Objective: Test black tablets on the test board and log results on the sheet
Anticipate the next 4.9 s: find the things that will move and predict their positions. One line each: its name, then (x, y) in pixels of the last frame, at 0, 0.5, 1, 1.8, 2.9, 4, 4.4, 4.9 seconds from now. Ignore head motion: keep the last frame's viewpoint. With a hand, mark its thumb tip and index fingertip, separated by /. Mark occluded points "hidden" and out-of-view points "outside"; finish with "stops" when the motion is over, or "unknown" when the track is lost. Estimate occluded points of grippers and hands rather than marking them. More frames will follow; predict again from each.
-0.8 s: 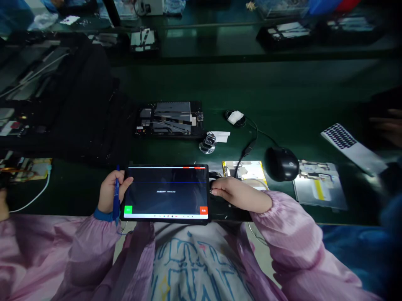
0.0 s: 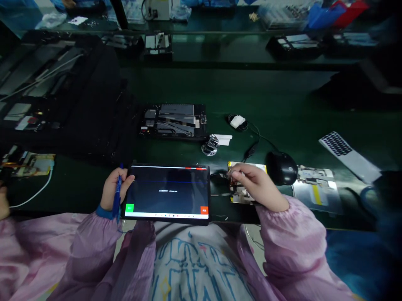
black tablet: (167, 194) (169, 193) (167, 192) (172, 195) (167, 193) (172, 180) stops
blue pen: (117, 193) (117, 195) (117, 193) (117, 197) (118, 195) (234, 191) (232, 185) (238, 189)
left hand: (134, 176)/(123, 182) (133, 177)/(124, 183) (132, 176)/(124, 182) (131, 179)/(125, 186) (134, 177)/(126, 181) (235, 182)/(238, 185) (242, 175)/(237, 177) (236, 178)/(237, 180)
right hand: (230, 171)/(229, 178) (245, 148)/(243, 149) (251, 186)/(248, 184) (133, 245)/(120, 226) (256, 188)/(249, 179) (248, 187)/(246, 177) (248, 188)/(242, 178) (255, 190)/(249, 182)

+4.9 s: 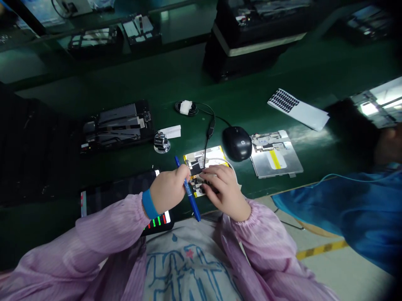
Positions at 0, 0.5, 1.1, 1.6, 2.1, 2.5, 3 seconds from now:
black tablet: (124, 199) (124, 199) (124, 199) (124, 199) (124, 199) (124, 199) (123, 215)
blue pen: (188, 189) (187, 187) (188, 187) (187, 189) (99, 271) (72, 256) (69, 208)
left hand: (184, 177)/(185, 180) (184, 175)/(186, 179) (185, 175)/(187, 180) (187, 178)/(186, 180) (118, 239)/(126, 230) (93, 227)/(92, 230) (88, 187)/(91, 183)
right hand: (205, 184)/(198, 177) (201, 185)/(193, 180) (200, 186)/(193, 179) (198, 187)/(193, 179) (194, 200)/(191, 184) (192, 201)/(190, 186) (190, 197)/(185, 181)

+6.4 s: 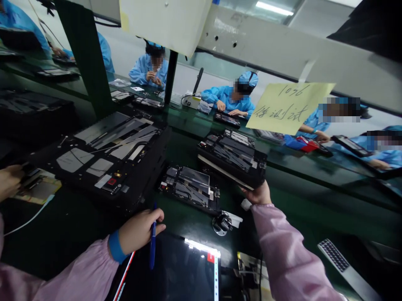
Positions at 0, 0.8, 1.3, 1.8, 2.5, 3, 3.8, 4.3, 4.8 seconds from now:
black tablet: (171, 274) (170, 275) (170, 283) (172, 283) (171, 281) (177, 279) (179, 276) stops
blue pen: (153, 237) (153, 237) (154, 235) (155, 241) (156, 237) (155, 240) (157, 230) stops
stack of black tablets: (231, 163) (221, 169) (198, 185) (194, 185) (191, 185) (201, 181) stops
black tablet: (234, 150) (223, 158) (200, 173) (196, 175) (194, 174) (202, 173) stops
left hand: (162, 226)/(161, 224) (162, 226)/(161, 224) (163, 227)/(162, 225) (165, 226)/(164, 224) (165, 226)/(164, 224) (172, 227)/(168, 224) (176, 222)/(170, 219) stops
right hand: (256, 171)/(247, 169) (250, 172)/(242, 171) (232, 177)/(221, 180) (232, 183)/(218, 184) (226, 185)/(222, 188) (230, 262)/(230, 239) (269, 295)/(266, 282) (267, 290)/(266, 277) (263, 277)/(265, 260)

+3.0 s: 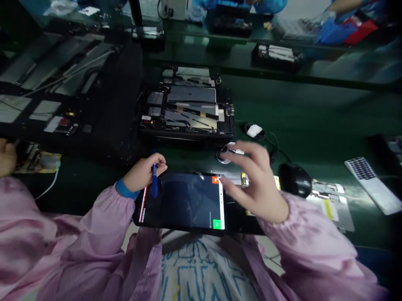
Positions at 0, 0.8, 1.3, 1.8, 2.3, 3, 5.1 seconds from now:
black tablet: (181, 201) (179, 197) (177, 198) (178, 197) (178, 197) (178, 197) (161, 222)
blue pen: (155, 180) (154, 172) (153, 171) (154, 171) (155, 172) (154, 173) hidden
right hand: (221, 178)/(219, 159) (261, 194)/(260, 187) (260, 191)/(260, 183) (258, 184)/(261, 172) (249, 190)/(245, 187) (255, 195)/(245, 190) (250, 218)/(245, 220)

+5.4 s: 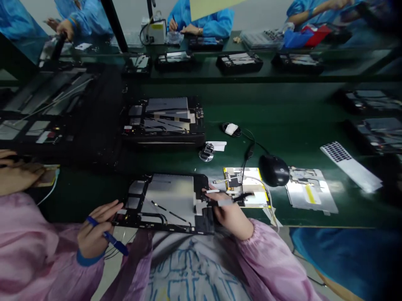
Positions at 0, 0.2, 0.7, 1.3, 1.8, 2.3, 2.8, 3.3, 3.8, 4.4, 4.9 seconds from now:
black tablet: (165, 203) (167, 202) (168, 200) (168, 198) (168, 198) (168, 198) (163, 204) (217, 173) (207, 92) (166, 95) (166, 95)
blue pen: (108, 236) (113, 238) (104, 237) (167, 218) (166, 214) (160, 218) (95, 208) (100, 198) (135, 185) (138, 185) (107, 196)
black tablet: (163, 116) (163, 116) (163, 116) (163, 116) (163, 116) (163, 116) (163, 116) (163, 116) (163, 116) (156, 119) (171, 146)
left hand: (115, 220)/(109, 235) (122, 221)/(116, 235) (151, 213)/(159, 218) (189, 218)/(185, 221) (190, 214)/(185, 218) (184, 212)/(176, 216) (114, 196)/(113, 200) (103, 194)/(116, 194) (146, 181)/(151, 186) (151, 176)/(155, 183) (125, 173)/(131, 176)
right hand: (216, 202)/(202, 195) (212, 206)/(200, 192) (177, 211)/(173, 192) (211, 156)/(208, 158) (211, 168)/(213, 172) (189, 216)/(195, 213) (196, 205)/(203, 185) (267, 175)/(265, 157) (230, 80)/(234, 77) (180, 102)/(185, 102) (209, 130)/(220, 107)

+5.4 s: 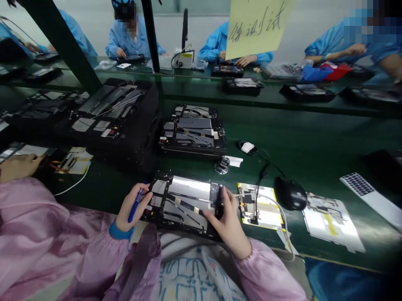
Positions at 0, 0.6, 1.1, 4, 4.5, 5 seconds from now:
blue pen: (136, 203) (138, 197) (134, 198) (142, 239) (135, 220) (131, 207)
black tablet: (183, 205) (184, 207) (183, 215) (175, 206) (185, 210) (191, 213)
left hand: (155, 193)/(148, 193) (153, 190)/(147, 189) (150, 193)/(141, 193) (156, 219)/(151, 233) unknown
right hand: (205, 208)/(221, 185) (204, 208)/(204, 204) (203, 215)/(204, 213) unknown

